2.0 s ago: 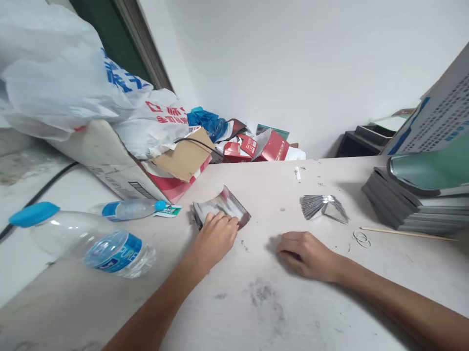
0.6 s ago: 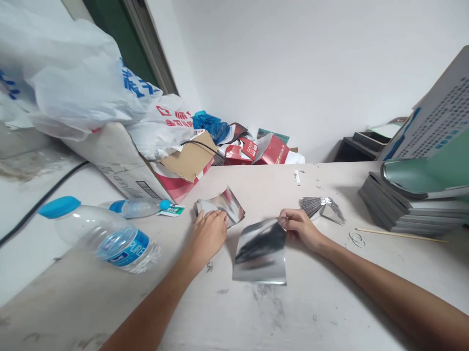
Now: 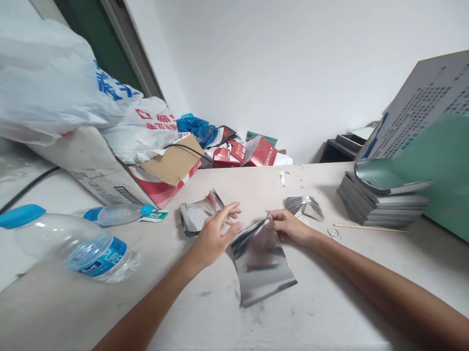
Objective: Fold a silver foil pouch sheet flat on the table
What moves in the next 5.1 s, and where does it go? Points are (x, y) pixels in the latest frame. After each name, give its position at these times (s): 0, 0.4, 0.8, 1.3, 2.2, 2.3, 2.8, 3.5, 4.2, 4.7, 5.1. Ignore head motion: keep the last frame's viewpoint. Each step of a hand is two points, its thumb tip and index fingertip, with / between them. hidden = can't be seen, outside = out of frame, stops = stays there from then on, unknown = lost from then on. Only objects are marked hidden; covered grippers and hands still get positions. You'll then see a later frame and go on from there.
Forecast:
silver foil sheet: (262, 261) (262, 248) (251, 228) (256, 231) (270, 231) (271, 234) (265, 235) (268, 241) (268, 240) (257, 236) (255, 237)
left hand: (239, 221)/(238, 203) (252, 229)/(253, 228) (240, 214)/(238, 215) (249, 223)/(252, 215) (258, 232)/(260, 220) (257, 230)/(256, 221) (250, 236)/(250, 221) (246, 250)/(266, 250) (253, 248)/(269, 244) (244, 234)/(254, 233) (240, 233)/(243, 229)
right hand: (268, 227)/(273, 227) (274, 219)/(275, 216) (275, 227)/(274, 213) (272, 238)/(266, 224) (286, 227)/(283, 225) (285, 223)/(285, 221) (283, 227)/(289, 229) (286, 231)/(287, 228) (285, 227)/(281, 226) (267, 255)/(260, 243) (268, 247)/(264, 245)

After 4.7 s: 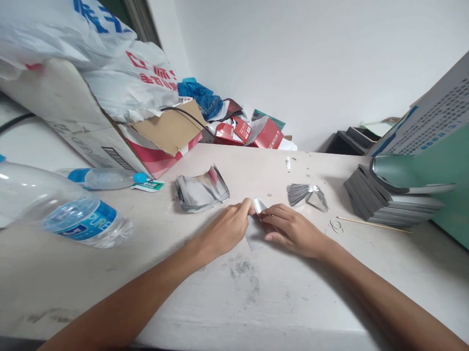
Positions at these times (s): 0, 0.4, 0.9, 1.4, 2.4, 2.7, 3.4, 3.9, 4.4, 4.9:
silver foil sheet: (256, 220) (255, 221) (258, 220) (261, 224) (259, 226) stops
left hand: (243, 217)/(253, 216) (239, 216)/(244, 211) (251, 226)/(257, 222) (254, 229)/(259, 223) (255, 233)/(252, 210) (255, 233)/(251, 209) (255, 232)/(252, 212) (254, 232)/(250, 213) (256, 244)/(254, 235) (256, 243)/(254, 234)
right hand: (266, 240)/(259, 228) (268, 233)/(263, 230) (273, 231)/(262, 229) (267, 238)/(259, 220) (268, 244)/(257, 218) stops

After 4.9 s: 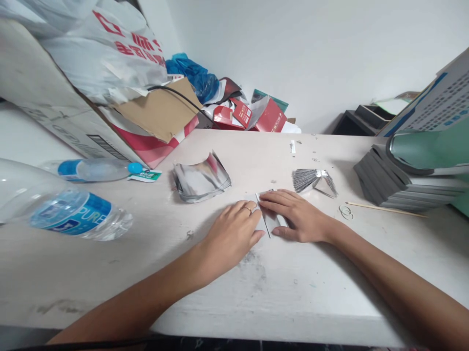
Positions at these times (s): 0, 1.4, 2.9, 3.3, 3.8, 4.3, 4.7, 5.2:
left hand: (260, 231)/(258, 222) (252, 220)/(258, 214) (271, 235)/(266, 220) (268, 230)/(267, 216) stops
right hand: (274, 235)/(259, 204) (273, 238)/(261, 206) (277, 224)/(266, 207) (279, 225)/(266, 210) (278, 225)/(269, 219) (282, 216)/(281, 226) (284, 210)/(281, 217) (283, 210)/(279, 206)

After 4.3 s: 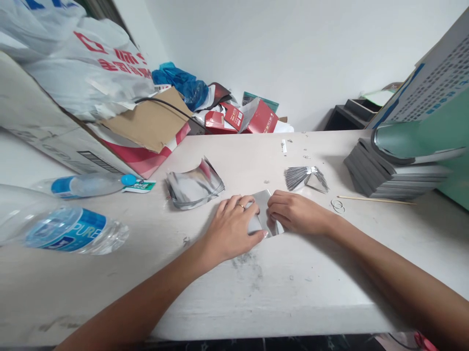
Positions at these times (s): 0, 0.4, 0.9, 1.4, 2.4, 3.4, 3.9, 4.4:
silver foil sheet: (262, 216) (265, 216) (266, 216) (266, 216) (265, 214) (268, 217) (260, 228) (258, 227)
left hand: (263, 232)/(257, 219) (263, 233)/(258, 217) (264, 233)/(258, 215) (263, 233)/(258, 216) (261, 231)/(257, 214) (257, 233)/(258, 217) (243, 232)/(257, 225) (251, 231)/(255, 215)
right hand: (275, 216)/(275, 225) (277, 210)/(275, 217) (277, 210)/(272, 206) (278, 212)/(270, 204) (279, 224)/(267, 197) (283, 238)/(271, 204) (275, 220)/(268, 221) (275, 225)/(272, 219)

